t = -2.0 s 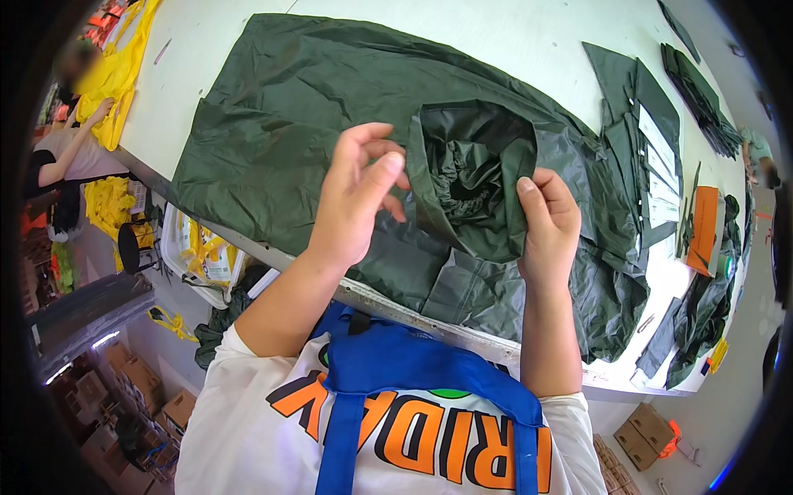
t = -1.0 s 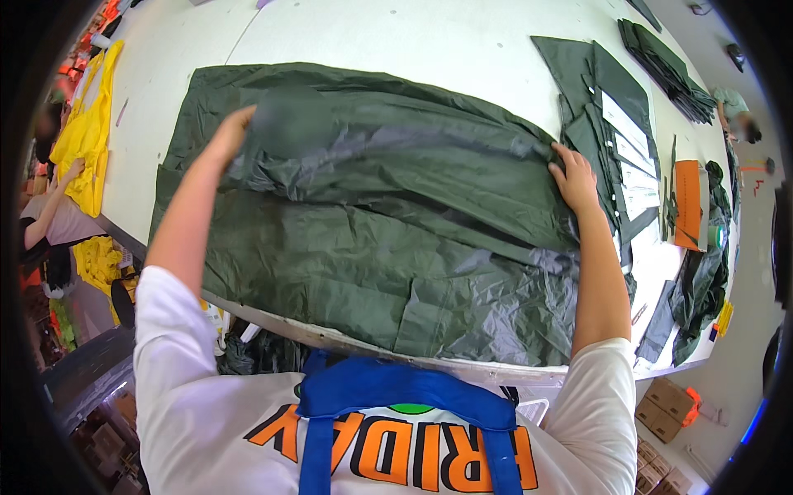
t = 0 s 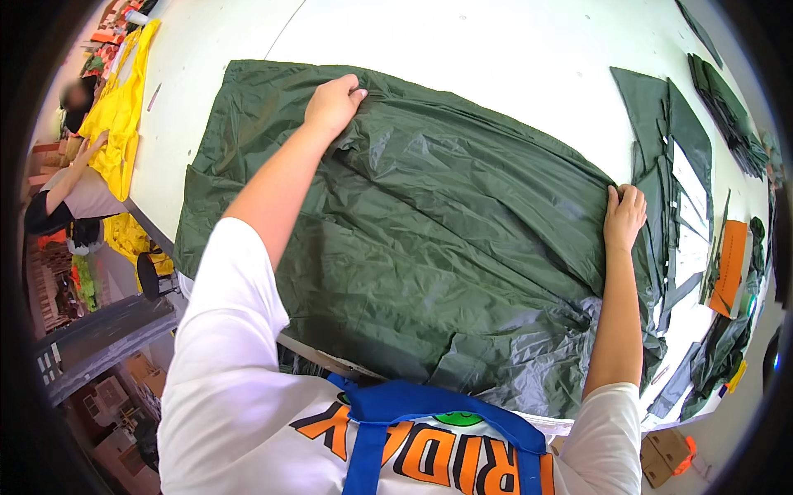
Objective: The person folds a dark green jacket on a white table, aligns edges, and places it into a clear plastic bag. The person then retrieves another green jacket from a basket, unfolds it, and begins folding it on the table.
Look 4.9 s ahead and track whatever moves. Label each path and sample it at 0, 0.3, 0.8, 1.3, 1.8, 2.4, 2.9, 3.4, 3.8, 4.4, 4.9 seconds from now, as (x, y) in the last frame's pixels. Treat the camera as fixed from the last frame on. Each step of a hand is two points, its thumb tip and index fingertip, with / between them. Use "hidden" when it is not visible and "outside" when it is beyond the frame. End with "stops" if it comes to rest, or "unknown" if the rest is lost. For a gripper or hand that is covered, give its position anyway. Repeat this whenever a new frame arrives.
dark green jacket: (415, 235) (421, 239) (369, 307) (469, 346) (459, 333) (452, 321) (349, 281) (340, 278) (334, 272) (317, 341) (586, 369)
left hand: (364, 92)/(353, 89) (371, 83)/(379, 69) (275, 311)/(276, 310) (345, 324)/(357, 293) (350, 323)/(355, 292) (492, 255)/(498, 251) (468, 275)/(477, 249) (248, 261)/(224, 260) (229, 260)/(222, 262) (126, 289)/(125, 249) (591, 433)/(622, 421)
right hand: (614, 190)/(622, 189) (636, 211)/(632, 186) (534, 413)/(534, 406) (620, 380)/(635, 363) (640, 353)/(642, 342) (621, 306)/(622, 314) (440, 310)/(474, 272) (439, 319)/(462, 286) (443, 325)/(456, 291) (390, 384)/(423, 333) (395, 368)/(407, 336)

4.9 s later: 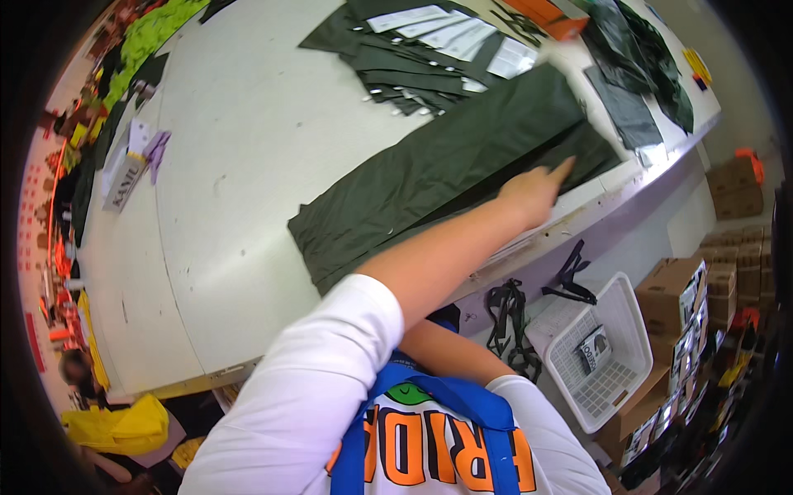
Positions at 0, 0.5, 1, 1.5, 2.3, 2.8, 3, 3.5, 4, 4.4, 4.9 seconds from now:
dark green jacket: (446, 173) (450, 199) (443, 202) (445, 204) (432, 229) (431, 229) (448, 223) (493, 205) (509, 191) (513, 178) (495, 194)
left hand: (546, 205)/(559, 164) (345, 319)/(324, 270) (356, 309)/(329, 276) (358, 305)/(326, 278) (309, 307)/(301, 277) (325, 242)/(313, 213) (336, 212)/(317, 181) (521, 138)/(513, 131) (539, 118)/(532, 113) (526, 130)/(534, 128) (528, 135)/(529, 127)
right hand: (342, 322)/(333, 295) (336, 320)/(332, 288) (559, 134)/(572, 134) (553, 116)/(555, 127) (565, 154)/(564, 159) (561, 164)/(565, 171) (600, 182)/(608, 184) (569, 223)/(561, 227) (587, 218)/(592, 214) (559, 235)/(555, 221) (558, 212)/(563, 217)

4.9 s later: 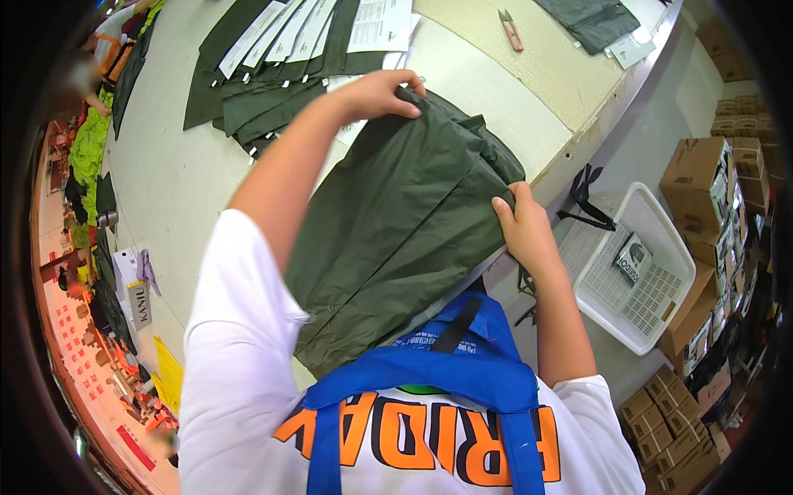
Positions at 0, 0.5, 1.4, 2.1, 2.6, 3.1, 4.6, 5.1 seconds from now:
dark green jacket: (403, 217) (396, 226) (355, 275) (437, 178) (433, 180) (328, 242) (315, 266) (342, 298)
left hand: (418, 114)/(419, 97) (426, 102)/(424, 71) (324, 352)/(302, 329) (400, 256)/(364, 225) (385, 247)/(402, 234) (334, 305)/(358, 275) (365, 280)/(377, 264) (287, 277)/(264, 266)
right hand: (496, 199)/(511, 196) (448, 132)/(470, 137) (347, 253)/(346, 215) (408, 213)/(399, 198) (498, 133)/(505, 133) (370, 277)/(397, 248) (390, 307)/(338, 238) (419, 270)/(369, 246)

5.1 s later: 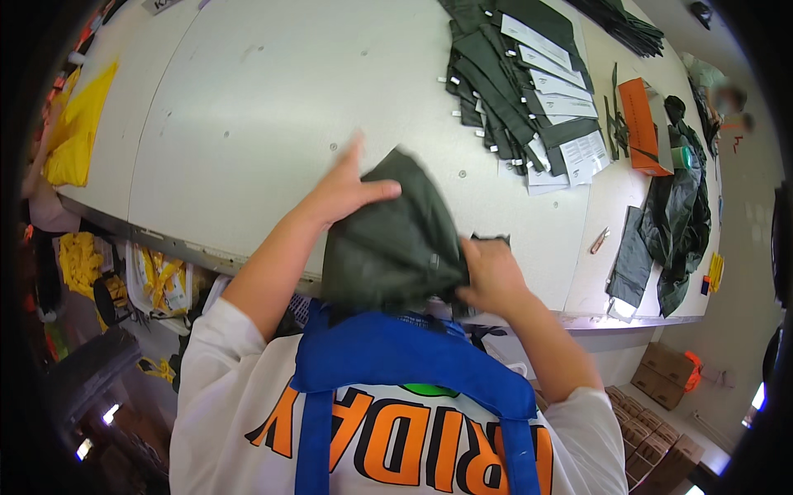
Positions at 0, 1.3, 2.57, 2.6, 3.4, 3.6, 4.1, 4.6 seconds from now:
dark green jacket: (396, 241) (476, 220) (427, 279) (425, 276) (473, 264) (478, 249) (464, 230) (471, 226)
clear and green printed packaging bag: hidden (390, 176) (380, 164) (377, 165) (380, 166) (373, 163) (408, 144) (468, 116)
left hand: (384, 177)/(367, 141) (368, 251)/(343, 231) (386, 221)/(388, 205) (387, 216)/(389, 204) (385, 233)/(397, 209) (373, 221)/(382, 211) (383, 217)/(404, 206) (415, 194)/(402, 177)
right hand: (462, 287)/(460, 241) (489, 269)/(496, 245) (496, 316)/(492, 294) (496, 316)/(494, 294) (511, 315)/(513, 284) (521, 297)/(523, 266) (486, 265)/(494, 230) (488, 249)/(496, 232)

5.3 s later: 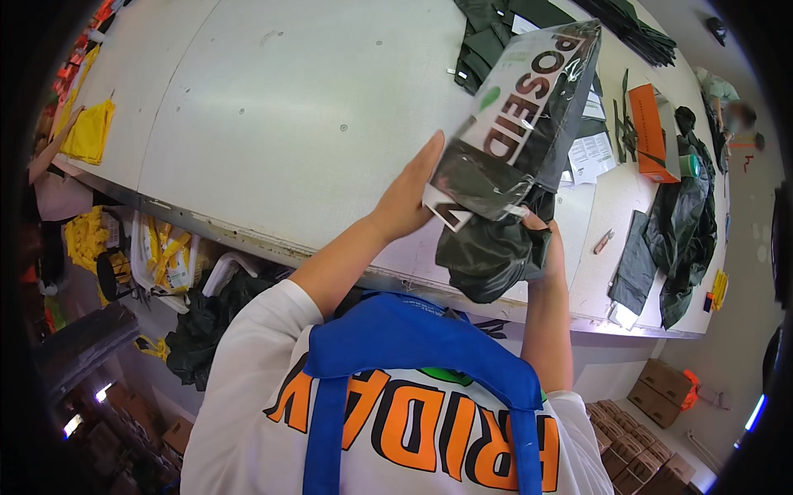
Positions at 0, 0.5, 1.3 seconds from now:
dark green jacket: (493, 247) (485, 233) (484, 228)
clear and green printed packaging bag: (520, 121) (514, 121) (499, 141)
left hand: (444, 198)/(445, 140) (444, 184)/(467, 157) (431, 255)/(440, 245)
right hand: (524, 206)/(516, 201) (509, 188)/(506, 190) (508, 192)/(506, 186)

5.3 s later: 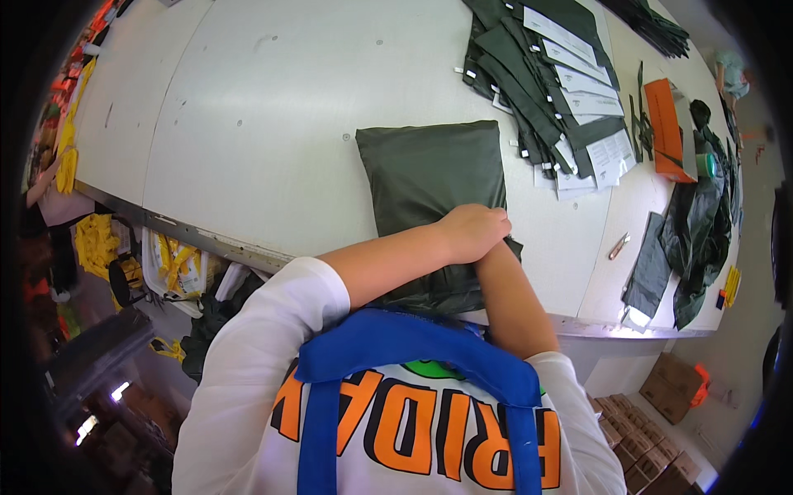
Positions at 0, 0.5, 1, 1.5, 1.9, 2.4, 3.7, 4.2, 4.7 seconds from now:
dark green jacket: hidden hidden (425, 239) (402, 229) (419, 222) (452, 250) (448, 259) (440, 264) (441, 269)
clear and green printed packaging bag: (434, 176) (454, 172) (440, 151) (475, 227) (476, 259) (491, 300) (493, 300) (494, 301) (499, 308)
left hand: (492, 241)/(494, 236) (410, 236)/(420, 218) (402, 218)/(402, 189) (395, 162)/(373, 121) (392, 229)/(387, 206) (429, 238)/(437, 228) (428, 223)/(420, 204) (448, 221)/(456, 224) (450, 245)/(451, 243)

